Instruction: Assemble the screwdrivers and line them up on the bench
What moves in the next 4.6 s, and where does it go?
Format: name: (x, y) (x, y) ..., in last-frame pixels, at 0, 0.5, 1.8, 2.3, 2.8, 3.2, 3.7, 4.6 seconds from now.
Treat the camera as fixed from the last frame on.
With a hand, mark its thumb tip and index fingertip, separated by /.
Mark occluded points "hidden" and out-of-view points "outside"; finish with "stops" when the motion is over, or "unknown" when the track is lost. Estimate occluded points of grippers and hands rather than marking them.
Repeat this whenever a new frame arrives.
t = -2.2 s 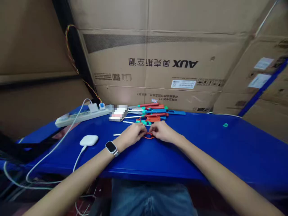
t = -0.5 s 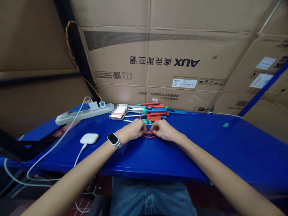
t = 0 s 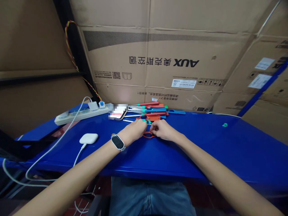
small green plastic cap: hidden hidden hidden hidden (148, 121) (151, 127) (148, 132) (148, 133)
left hand: (142, 129)/(143, 133) (143, 132)/(144, 136) (141, 132)/(143, 131) (139, 125)/(138, 128) (145, 120)/(149, 118) (147, 125)/(150, 126) (145, 129)/(146, 131) (144, 131)/(147, 132)
right hand: (155, 132)/(151, 133) (155, 131)/(150, 130) (152, 115)/(152, 116) (149, 122)/(151, 122) (151, 119)/(151, 120) (153, 125)/(152, 125) (153, 131)/(155, 132) (152, 132)/(154, 131)

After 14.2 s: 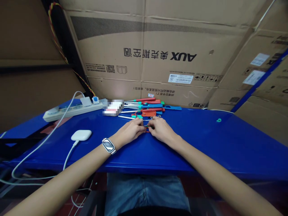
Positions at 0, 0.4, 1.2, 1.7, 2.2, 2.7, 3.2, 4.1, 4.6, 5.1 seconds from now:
red-handled screwdriver with orange wire loop: (147, 130) (147, 129) (147, 128) (147, 128) (148, 128) (148, 129) (147, 128) (147, 129) (151, 127) (153, 127)
left hand: (147, 131)/(145, 133) (147, 131)/(145, 133) (147, 130)/(145, 132) (146, 129)/(144, 131) (146, 130)/(146, 131) (146, 129)/(147, 130) (143, 129)/(145, 130) (144, 129)/(145, 130) (145, 128)/(145, 127) (146, 127)/(145, 127)
right hand: (151, 127)/(149, 129) (151, 127)/(149, 129) (150, 127)/(147, 126) (151, 127)/(149, 127) (151, 128)/(149, 129) (151, 127)/(148, 129) (150, 128)/(148, 128) (149, 127)/(149, 127) (161, 125)/(156, 123) (160, 125)/(157, 125)

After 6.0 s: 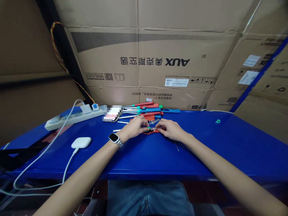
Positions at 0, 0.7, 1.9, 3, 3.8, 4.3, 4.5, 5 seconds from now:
left hand: (149, 129)/(148, 128) (142, 127)/(143, 126) (149, 133)/(149, 131) (146, 127)/(148, 126) (143, 129)/(146, 132) (145, 129)/(148, 131) (146, 130)/(148, 131) (147, 133)/(148, 133)
right hand: (159, 129)/(156, 129) (154, 132)/(150, 129) (157, 133)/(153, 131) (148, 128)/(150, 126) (154, 130)/(153, 130) (154, 129)/(153, 131) (154, 130)/(153, 130) (151, 132)/(150, 132)

